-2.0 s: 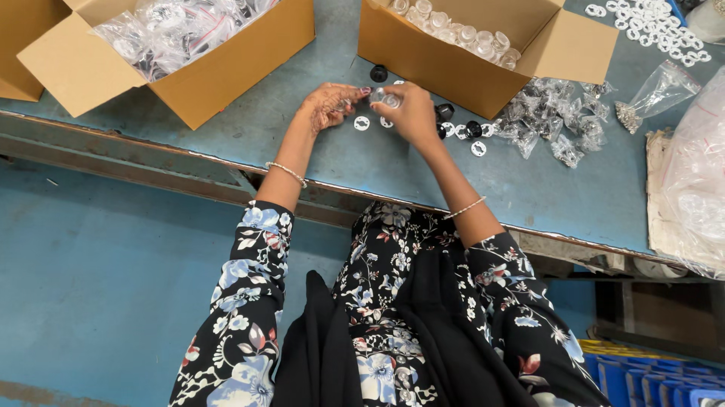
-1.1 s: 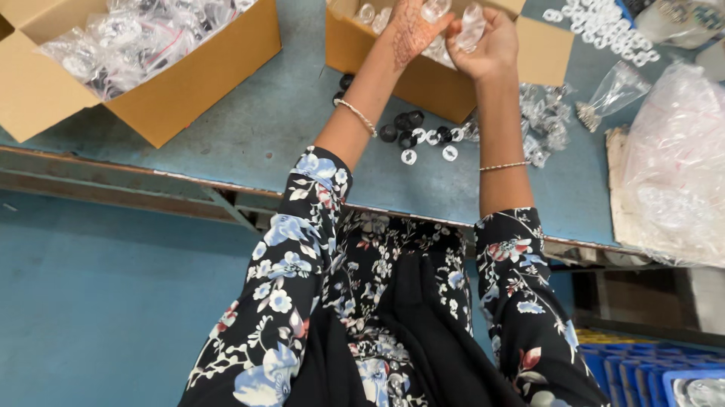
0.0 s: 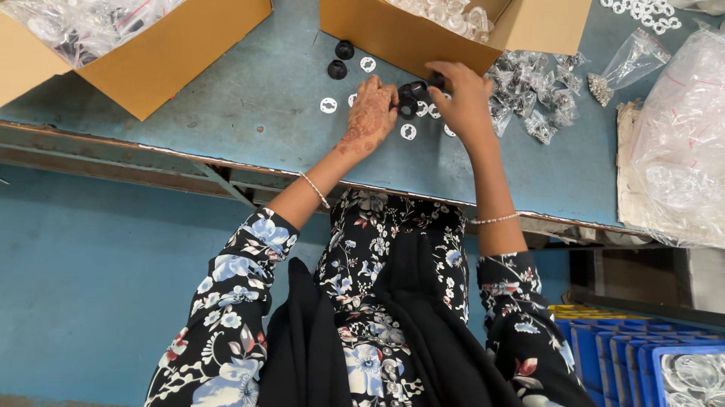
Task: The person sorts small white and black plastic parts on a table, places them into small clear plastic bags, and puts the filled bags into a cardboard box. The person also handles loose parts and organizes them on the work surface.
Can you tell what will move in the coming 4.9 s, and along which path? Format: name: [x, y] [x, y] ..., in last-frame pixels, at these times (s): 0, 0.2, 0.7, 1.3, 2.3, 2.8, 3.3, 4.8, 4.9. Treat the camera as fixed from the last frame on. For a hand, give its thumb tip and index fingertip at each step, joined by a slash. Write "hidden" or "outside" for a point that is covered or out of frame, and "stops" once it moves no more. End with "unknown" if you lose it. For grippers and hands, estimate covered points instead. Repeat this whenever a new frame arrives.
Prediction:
bunch of black plastic caps: [411, 97] [405, 98] [405, 94] [400, 82] [329, 56] hidden hidden hidden hidden
small clear plastic cup: hidden hidden [379, 106] [379, 106] [379, 106] [380, 125] [375, 129] hidden hidden
left hand: [394, 114]/[393, 101] [386, 91]/[383, 83] [336, 51]/[334, 36] [347, 46]/[342, 41] [311, 44]/[324, 37] unknown
right hand: [433, 94]/[432, 72] [413, 89]/[404, 77] [407, 104]/[405, 82] [407, 87]/[406, 73] [384, 96]/[390, 75] [373, 125]/[374, 113] [374, 130]/[373, 119] unknown

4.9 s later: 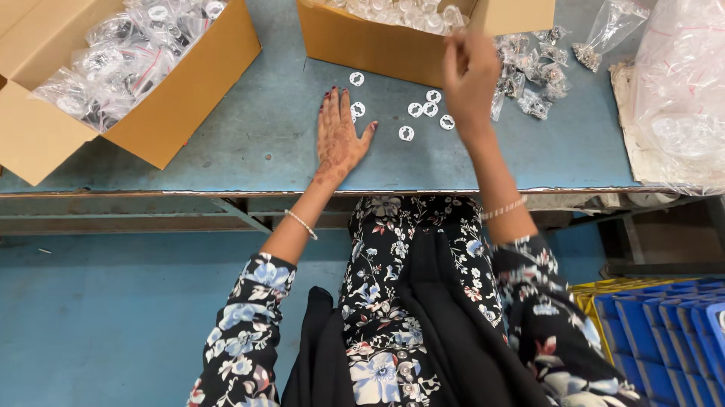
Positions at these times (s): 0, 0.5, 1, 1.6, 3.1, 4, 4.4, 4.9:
bunch of white plastic discs: [429, 109] [429, 98] [428, 103] [434, 104] [453, 114] [388, 103] [383, 104] [475, 109]
white plastic disc: [357, 79] [357, 79] [357, 79] [357, 79] [374, 75] hidden hidden hidden
left hand: [371, 121]/[343, 89] [363, 103]/[358, 92] [339, 85]/[335, 93] [343, 93]/[344, 111] [373, 66]/[369, 79] [379, 85]/[393, 82] [373, 82]/[387, 81] [470, 89]/[477, 93]
right hand: [452, 48]/[454, 49] [424, 102]/[428, 86] [424, 110]/[422, 95] [432, 113]/[429, 97] [446, 124]/[445, 108] [415, 101]/[422, 82] [419, 112]/[422, 96] [586, 110]/[583, 111]

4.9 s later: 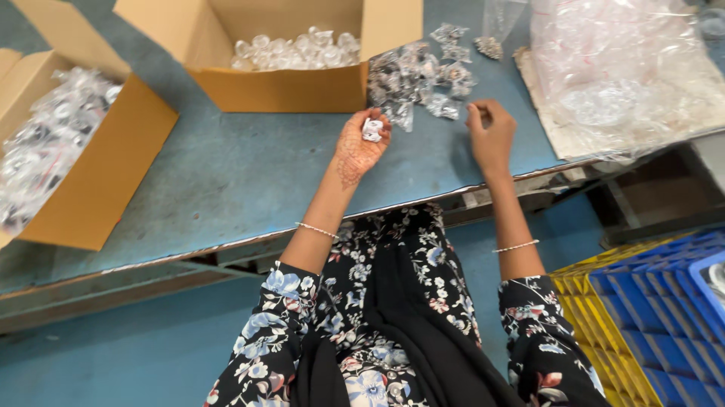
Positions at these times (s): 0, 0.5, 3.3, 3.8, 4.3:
bunch of white plastic discs: [373, 129] [452, 24] hidden hidden hidden
bunch of filled clear plastic bags: hidden hidden [123, 102] [162, 95] [208, 87]
left hand: [369, 109]/[376, 112] outside/[459, 2] [123, 111]/[101, 104] unknown
right hand: [467, 105]/[467, 106] [495, 117]/[494, 122] [500, 120]/[494, 125] [505, 127]/[499, 131] [495, 118]/[491, 122]

